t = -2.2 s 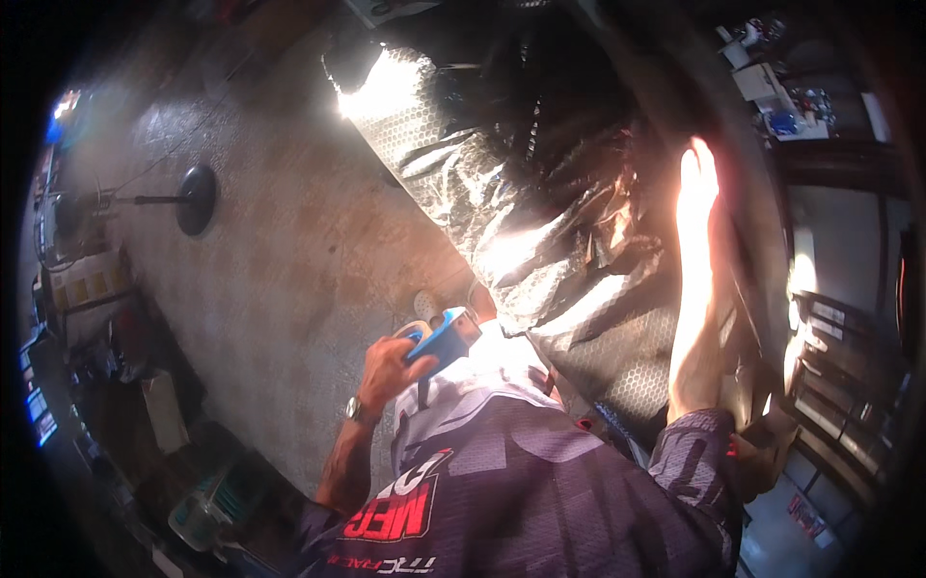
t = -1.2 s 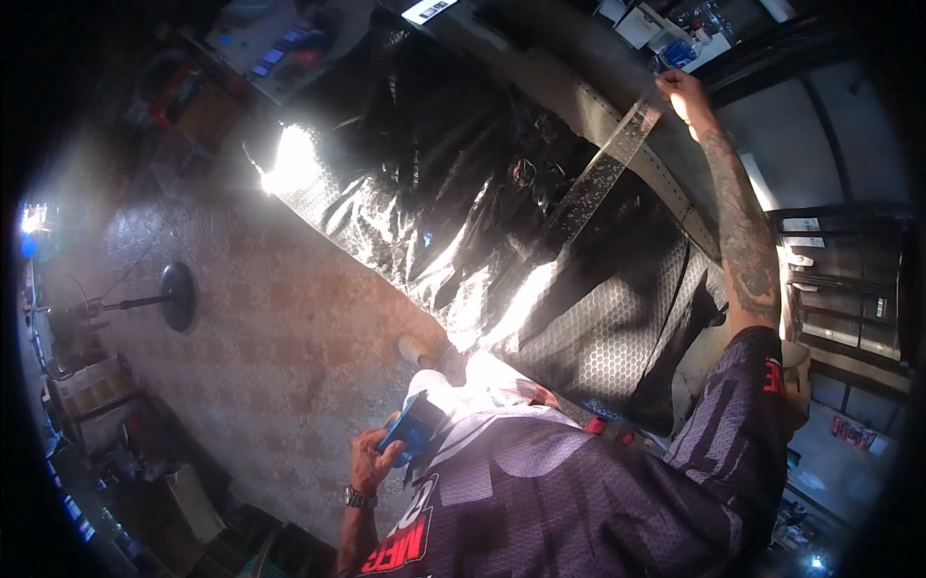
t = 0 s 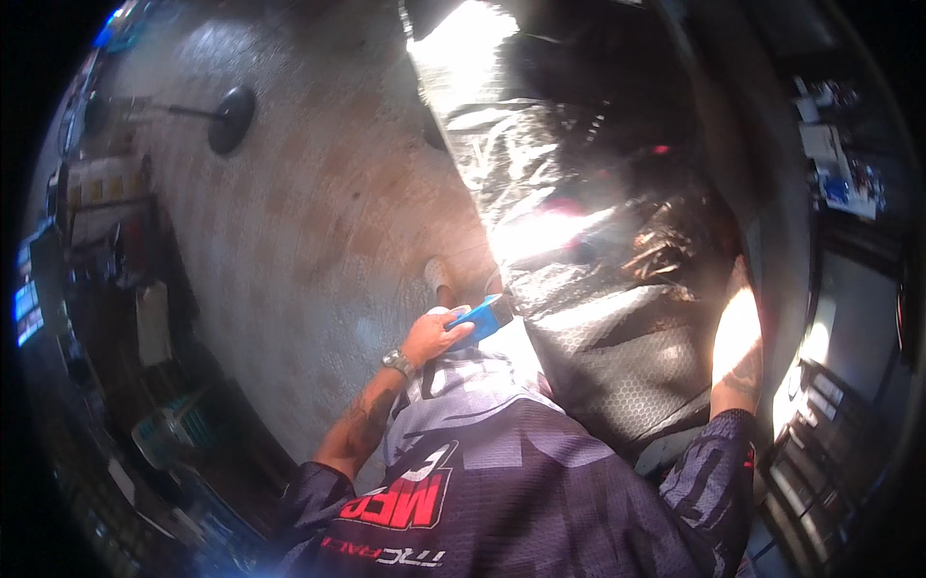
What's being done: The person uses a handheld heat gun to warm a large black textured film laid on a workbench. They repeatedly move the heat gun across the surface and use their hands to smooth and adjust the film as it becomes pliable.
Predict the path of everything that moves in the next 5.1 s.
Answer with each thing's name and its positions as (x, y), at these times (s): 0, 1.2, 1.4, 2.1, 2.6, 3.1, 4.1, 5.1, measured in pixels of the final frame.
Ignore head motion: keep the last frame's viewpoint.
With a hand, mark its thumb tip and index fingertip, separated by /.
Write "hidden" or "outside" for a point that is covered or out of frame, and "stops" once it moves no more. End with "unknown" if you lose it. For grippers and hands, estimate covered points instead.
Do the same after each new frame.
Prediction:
blue packing tape dispenser: (476, 321) (481, 352) (498, 362) (492, 373) (450, 376) (506, 343) (502, 418) (474, 385)
large black bubble-wrapped package: (582, 210) (637, 248) (637, 248) (595, 222) (584, 237) (598, 231) (637, 324) (592, 233)
left hand: (471, 329)/(466, 312) (459, 375)/(431, 358) (473, 378)/(455, 361) (485, 383)/(460, 382) (448, 383)/(438, 383) (516, 327)/(496, 341) (469, 438)/(445, 423) (463, 392)/(452, 382)
right hand: (715, 207)/(716, 205) (556, 359)/(562, 325) (559, 372)/(555, 352) (724, 231)/(729, 224) (712, 238)/(716, 225) (721, 239)/(730, 228) (638, 391)/(621, 392) (713, 289)/(720, 279)

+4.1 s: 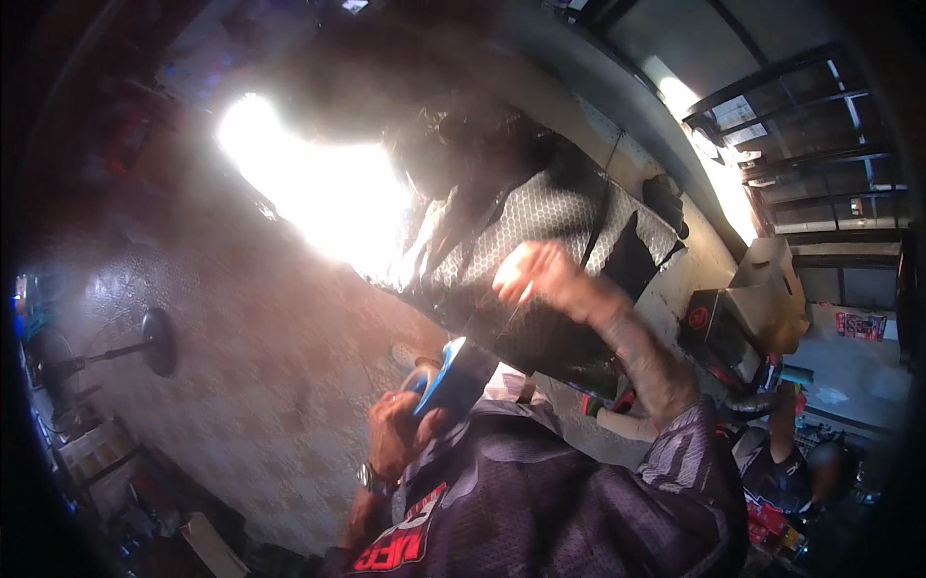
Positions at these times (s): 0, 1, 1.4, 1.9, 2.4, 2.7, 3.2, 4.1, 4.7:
blue packing tape dispenser: (451, 380) (437, 383) (439, 363) (438, 358) (446, 399) (467, 425) (471, 410) (464, 403) (472, 368)
left hand: (437, 416)/(410, 418) (429, 394)/(421, 396) (435, 372)/(425, 380) (435, 351)/(424, 375) (446, 428)/(417, 422) (457, 455)/(432, 455) (465, 419)/(454, 425) (462, 412)/(454, 417) (469, 349)/(460, 368)
right hand: (513, 254)/(506, 270) (557, 150)/(564, 141) (561, 142)/(562, 141) (568, 130)/(570, 113) (483, 380)/(468, 371) (593, 236)/(591, 236) (596, 156)/(590, 154) (578, 185)/(577, 160) (581, 193)/(569, 169)

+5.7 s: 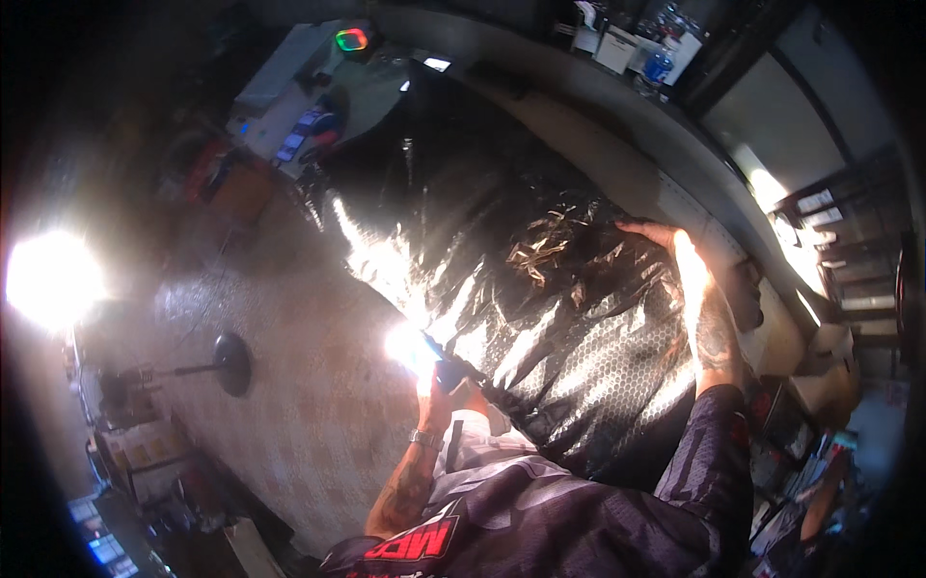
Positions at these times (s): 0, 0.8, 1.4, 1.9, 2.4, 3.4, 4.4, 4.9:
blue packing tape dispenser: (438, 364) (520, 271) (440, 406) (417, 420) (407, 401) (463, 275) (439, 361) (437, 351)
large black bubble-wrapped package: (509, 267) (608, 127) (588, 275) (548, 259) (498, 244) stops
left hand: (437, 367)/(444, 364) (509, 240)/(521, 235) (431, 414)/(437, 424) (403, 460)/(390, 435) (386, 434)/(367, 415) (432, 332)/(432, 311) (432, 365)/(440, 368) (427, 346)/(434, 348)
right hand: (615, 227)/(622, 227) (886, 276)/(881, 186) (611, 385)/(629, 364) (541, 430)/(567, 399) (461, 310)/(457, 312) (518, 122)/(532, 110) (545, 102)/(559, 97) (560, 97)/(576, 96)

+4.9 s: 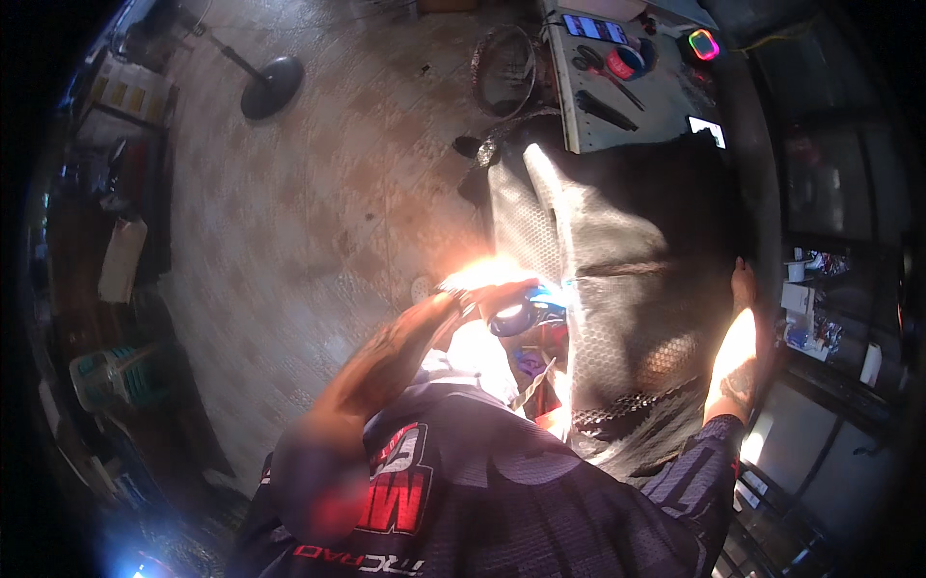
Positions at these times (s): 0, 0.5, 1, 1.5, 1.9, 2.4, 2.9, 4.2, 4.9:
blue packing tape dispenser: (527, 305) (464, 286) (522, 347) (624, 357) (600, 354) (452, 346) (494, 331) (503, 399) (537, 389)
left hand: (532, 298)/(521, 296) (462, 296)/(441, 287) (478, 364)/(470, 334) (617, 354)/(580, 356) (586, 362)/(550, 349) (443, 347)/(438, 335) (500, 337)/(478, 332) (485, 412)/(455, 394) (521, 399)/(495, 385)
right hand: (737, 257)/(741, 266) (537, 346)/(529, 314) (591, 342)/(581, 331) (749, 289)/(743, 293) (726, 281)/(732, 281) (734, 283)/(737, 283) (742, 282)/(751, 278) (766, 356)/(758, 353) (727, 327)/(735, 324)

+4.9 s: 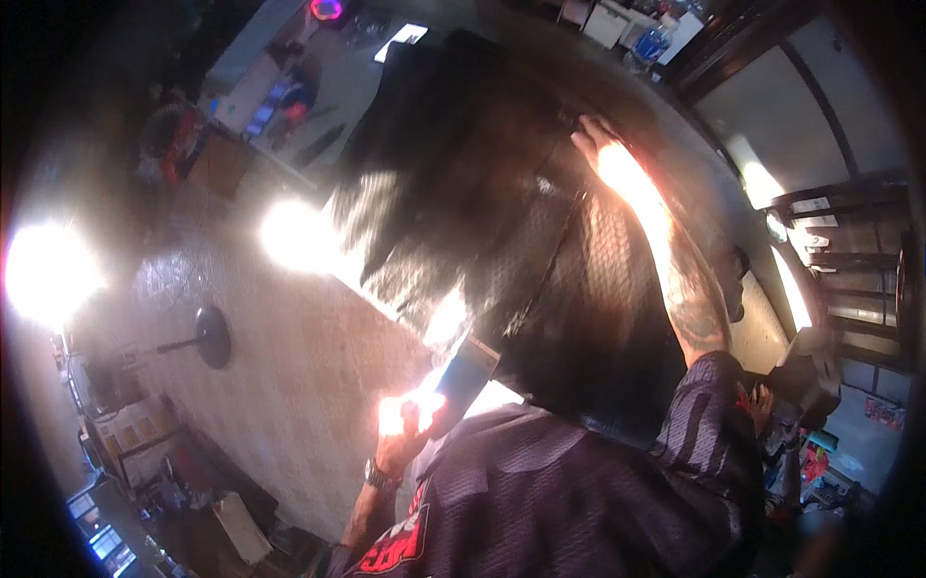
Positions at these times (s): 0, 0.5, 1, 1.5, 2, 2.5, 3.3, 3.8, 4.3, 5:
blue packing tape dispenser: (459, 380) (442, 393) (453, 365) (427, 432) (446, 433) (464, 396) (466, 365) (470, 359) (380, 336) (367, 369)
large black bubble-wrapped package: (514, 238) (514, 238) (514, 238) (514, 238) (514, 238) (507, 241) (509, 234) (498, 228) (501, 231) (486, 239)
left hand: (442, 404)/(427, 408) (434, 403)/(431, 400) (446, 370)/(441, 382) (418, 461)/(390, 453) (430, 457)/(415, 454) (456, 414)/(444, 408) (462, 376)/(455, 368) (469, 349)/(461, 359) (367, 343)/(369, 351) (359, 393)/(351, 389)
right hand: (582, 133)/(590, 120) (594, 125)/(599, 102) (605, 126)/(610, 108) (448, 418)/(440, 403) (685, 83)/(680, 85) (606, 116)/(611, 99) (606, 116)/(615, 109) (602, 113)/(610, 105) (470, 416)/(471, 393) (417, 382)/(412, 354)

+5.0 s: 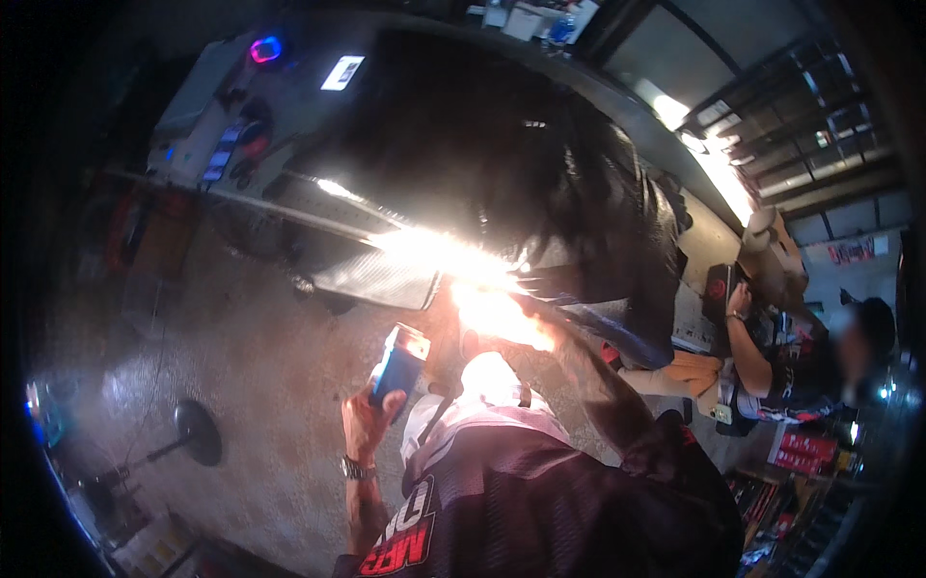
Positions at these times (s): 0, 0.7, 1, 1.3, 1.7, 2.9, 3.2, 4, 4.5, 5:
blue packing tape dispenser: (398, 367) (555, 283) (572, 238) (575, 241) (473, 389) (494, 356) (519, 346) (584, 276) (511, 376) (510, 331)
large black bubble-wrapped package: (492, 188) (547, 158) (547, 158) (547, 158) (489, 204) (511, 182) (511, 182) (478, 217) (484, 225) (486, 220)
left hand: (400, 390)/(385, 398) (557, 299)/(517, 325) (572, 241)/(546, 282) (585, 252)/(549, 288) (475, 400)/(458, 418) (489, 388)/(461, 383) (511, 382)/(481, 378) (594, 285)/(561, 318) (515, 382)/(494, 394) (509, 337)/(494, 341)
right hand: (473, 329)/(454, 313) (622, 86)/(618, 90) (592, 105)/(589, 109) (575, 117)/(582, 119) (572, 120)/(589, 113) (535, 308)/(512, 285) (554, 290)/(542, 294) (604, 125)/(591, 126) (587, 134)/(584, 122) (587, 128)/(587, 116)

